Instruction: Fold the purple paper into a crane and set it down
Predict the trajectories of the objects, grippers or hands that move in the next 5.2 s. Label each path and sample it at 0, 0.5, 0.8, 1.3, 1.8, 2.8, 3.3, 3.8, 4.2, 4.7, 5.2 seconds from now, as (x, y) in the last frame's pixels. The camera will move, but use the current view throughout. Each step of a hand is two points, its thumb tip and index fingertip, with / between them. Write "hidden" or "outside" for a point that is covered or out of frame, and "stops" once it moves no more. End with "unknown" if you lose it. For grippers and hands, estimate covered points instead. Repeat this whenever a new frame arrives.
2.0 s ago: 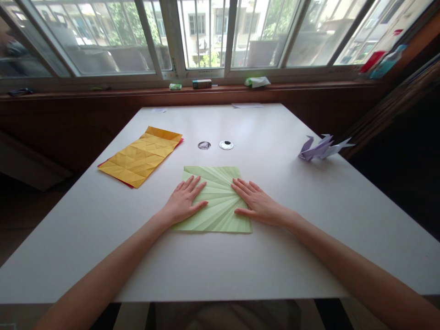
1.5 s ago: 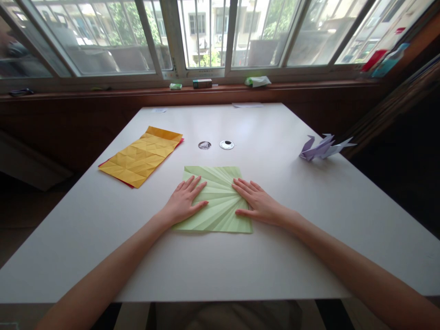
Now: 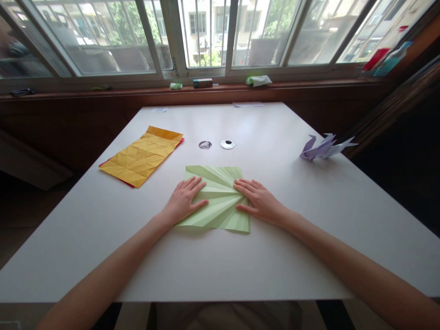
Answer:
light green creased paper: (215, 199) (213, 208) (215, 205) (221, 208) (223, 207) (224, 187) (229, 200) (228, 202) (225, 201) (224, 246) (222, 224)
left hand: (207, 200)/(205, 184) (204, 197)/(214, 190) (211, 205)/(215, 193) (215, 223)/(224, 205) (215, 222)/(223, 206) (202, 187)/(201, 188) (197, 191)/(198, 190) (197, 192)/(198, 193) (190, 194)/(200, 198) (216, 209)/(222, 196) (222, 205)/(216, 190)
right hand: (237, 206)/(233, 188) (235, 221)/(236, 221) (236, 217)/(237, 220) (244, 194)/(240, 189) (243, 190)/(242, 183) (251, 187)/(251, 181) (256, 186)/(255, 185) (258, 179)/(256, 187) (247, 189)/(250, 181) (242, 210)/(231, 191) (240, 193)/(238, 181)

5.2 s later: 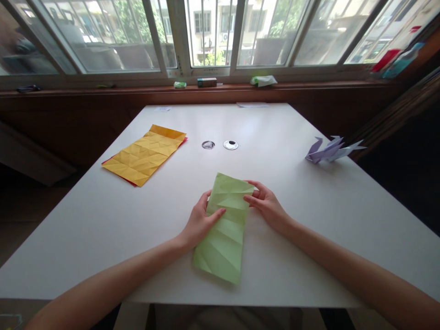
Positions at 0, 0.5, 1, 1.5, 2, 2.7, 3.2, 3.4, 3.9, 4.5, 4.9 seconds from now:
light green creased paper: (225, 226) (234, 243) (235, 254) stops
left hand: (226, 207)/(219, 192) (223, 200)/(217, 191) (224, 204)/(223, 200) (223, 204)/(220, 202) (221, 200)/(220, 203) (221, 200)/(220, 203) (221, 200)/(219, 204) (221, 200)/(219, 204) (220, 198)/(216, 201) (214, 194)/(215, 198) (214, 194)/(215, 199)
right hand: (244, 196)/(242, 183) (237, 204)/(240, 204) (240, 200)/(243, 203) (240, 199)/(242, 203) (241, 199)/(242, 203) (241, 199)/(241, 203) (242, 199)/(241, 203) (241, 199)/(240, 203) (243, 198)/(242, 202) stops

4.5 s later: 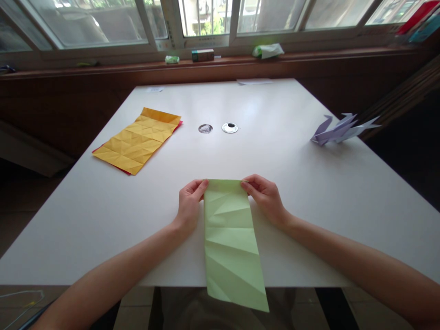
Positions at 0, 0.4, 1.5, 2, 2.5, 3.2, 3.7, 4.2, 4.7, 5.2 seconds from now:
light green creased paper: (232, 242) (232, 242) (246, 265) (247, 230) (241, 212) (240, 211) (240, 211) (245, 220) (243, 226) (243, 225)
left hand: (209, 181)/(211, 185) (209, 181)/(211, 186) (226, 207)/(222, 210) (218, 188)/(212, 196) (210, 181)/(206, 187) (209, 181)/(205, 187) (210, 181)/(206, 187) (212, 199)/(213, 193) (220, 199)/(219, 198) (219, 200)/(220, 197)
right hand: (241, 183)/(242, 187) (242, 183)/(241, 187) (229, 201)/(231, 205) (232, 206)/(227, 197) (243, 194)/(245, 193) (244, 198)/(242, 192) (244, 197)/(241, 193) (248, 202)/(246, 201) (244, 207)/(243, 206) (244, 206)/(242, 206)

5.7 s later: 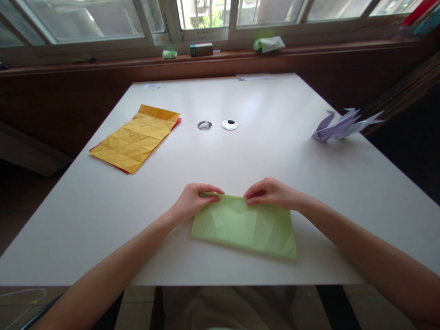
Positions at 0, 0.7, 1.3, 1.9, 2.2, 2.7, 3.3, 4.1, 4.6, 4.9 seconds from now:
light green creased paper: (245, 225) (238, 216) (236, 207) (237, 207) (236, 207) (237, 207) (237, 206) (227, 191) stops
left hand: (220, 198)/(224, 195) (216, 191)/(218, 188) (214, 189)/(215, 185) (214, 188)/(216, 185) (214, 188)/(216, 184) (213, 188)/(216, 184) (211, 186)/(214, 182) (203, 176)/(205, 173) stops
right hand: (248, 204)/(245, 205) (251, 203)/(251, 199) (252, 191)/(252, 189) (251, 189)/(252, 189) (251, 188)/(251, 189) (251, 188)/(251, 189) (251, 188)/(251, 189) (256, 175)/(255, 174) stops

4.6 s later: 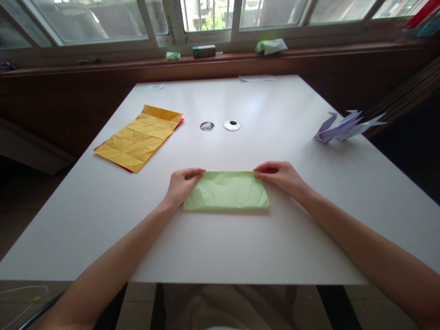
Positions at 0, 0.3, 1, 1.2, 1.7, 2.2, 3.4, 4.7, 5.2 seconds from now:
light green creased paper: (227, 190) (227, 190) (231, 194) (233, 198) stops
left hand: (203, 175)/(205, 171) (204, 174)/(205, 170) (191, 177)/(186, 175) (187, 181)/(182, 178) (185, 187)/(180, 182) (185, 186)/(181, 176) (185, 185)/(180, 178) stops
right hand: (254, 175)/(254, 172) (255, 173)/(254, 172) (267, 173)/(269, 170) (274, 176)/(278, 170) (278, 174)/(284, 167) (280, 177)/(283, 168) (281, 176)/(291, 151) (279, 175)/(284, 166) (280, 175)/(284, 166)

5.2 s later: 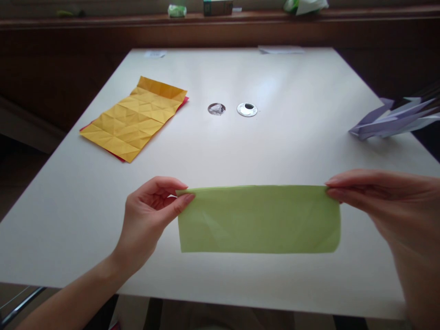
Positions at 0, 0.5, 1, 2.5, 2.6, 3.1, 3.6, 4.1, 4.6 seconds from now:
right hand: (326, 190)/(336, 179) (327, 188)/(340, 179) (329, 190)/(341, 178) (331, 187)/(356, 169) (328, 192)/(365, 168) (338, 196)/(389, 171) (335, 197)/(384, 169) (334, 193)/(366, 169) (330, 193)/(363, 174)

